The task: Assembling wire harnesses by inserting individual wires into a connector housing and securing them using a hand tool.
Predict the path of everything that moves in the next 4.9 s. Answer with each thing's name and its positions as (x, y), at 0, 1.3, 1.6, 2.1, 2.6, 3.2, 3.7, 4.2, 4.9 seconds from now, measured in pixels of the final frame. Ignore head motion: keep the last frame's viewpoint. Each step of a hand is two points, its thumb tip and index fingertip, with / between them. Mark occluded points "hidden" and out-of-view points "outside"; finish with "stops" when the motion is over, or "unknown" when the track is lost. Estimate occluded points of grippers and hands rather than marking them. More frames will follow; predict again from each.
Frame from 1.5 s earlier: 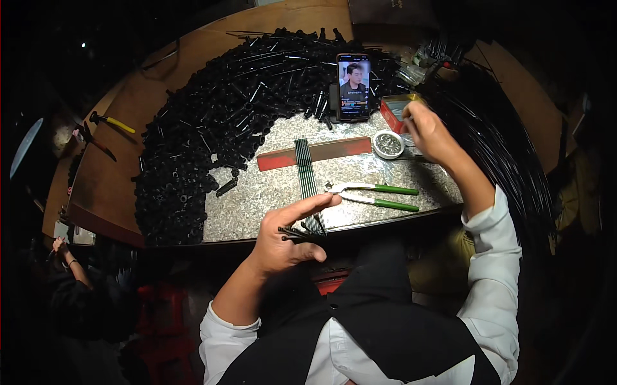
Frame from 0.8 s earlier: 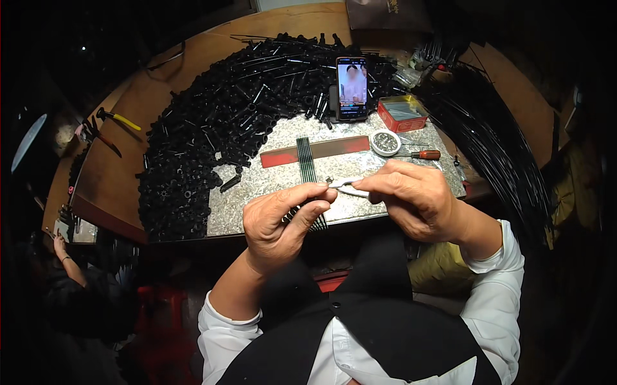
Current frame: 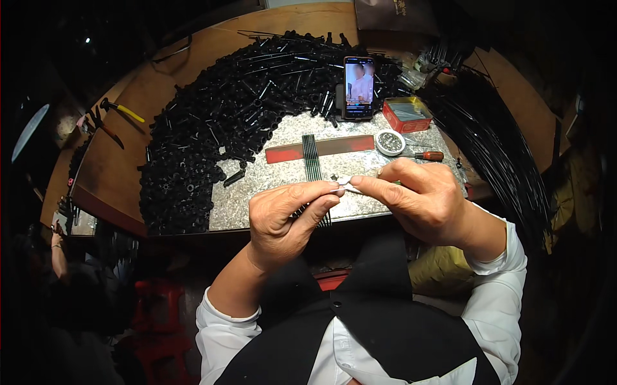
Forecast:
bundle of thin black rods: (315, 185) (312, 203) (312, 204) (314, 203) (312, 204) (316, 209) (325, 206) (328, 170) (317, 204)
short thin silver wire: (349, 186) (353, 189) (350, 191) (340, 199) (316, 204) (302, 209) hidden hidden hidden
left hand: (331, 196)/(335, 186) (347, 212)/(350, 190) (350, 216)/(350, 190) (352, 223)/(354, 192) (347, 224)/(345, 192) (348, 230)/(346, 205) (327, 247)/(331, 201) (337, 191)/(336, 186) (285, 193)/(300, 191)
right hand: (382, 191)/(359, 179) (384, 192)/(367, 180) (379, 197)/(362, 182) (371, 203)/(354, 188) (367, 205)/(342, 191) (350, 214)/(331, 188) (334, 190)/(318, 182) (353, 108)/(346, 86) (357, 184)/(330, 188)

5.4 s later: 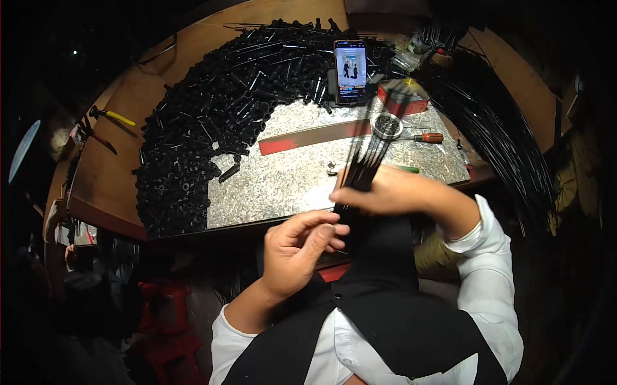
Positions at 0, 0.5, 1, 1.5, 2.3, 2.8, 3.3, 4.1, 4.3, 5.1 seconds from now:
bundle of thin black rods: (355, 188) (317, 218) (329, 231) (325, 228) (318, 225) (316, 223) (316, 226) (317, 222) (322, 224) (323, 226)
black plastic tubular connector: hidden hidden hidden hidden hidden hidden hidden (223, 122) (243, 136) (270, 168)
left hand: (326, 227)/(333, 215) (312, 183)/(288, 137) (333, 211)/(327, 166) (276, 195)/(254, 171) (298, 187)/(302, 180) (250, 136)/(237, 128) (252, 134)/(240, 128) (225, 121)/(223, 111) (246, 131)/(245, 122) (270, 162)/(267, 151)
right hand: (336, 197)/(344, 196) (309, 247)/(319, 239) (331, 231)/(311, 228) (310, 206)/(311, 211) (309, 209)/(308, 208) (305, 209)/(307, 219) (305, 209)/(304, 219) (305, 208)/(306, 217) (307, 206)/(310, 215) (311, 204)/(310, 214)

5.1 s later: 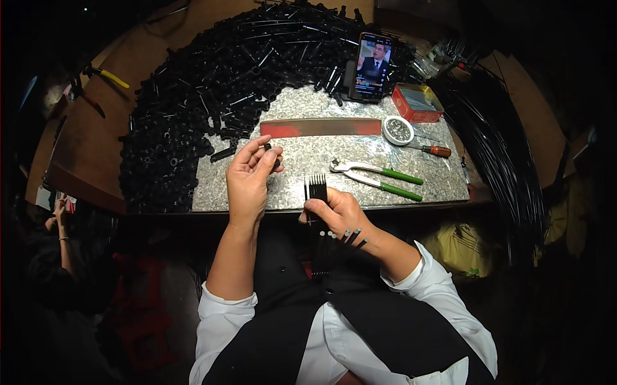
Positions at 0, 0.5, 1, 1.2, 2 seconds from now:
black plastic tubular connector: (271, 156) (280, 157) (289, 166) (290, 167) (296, 171)
left hand: (272, 150)/(270, 136) (278, 153)/(278, 139) (281, 160)/(287, 147) (283, 164)/(289, 150) (287, 167)/(297, 151)

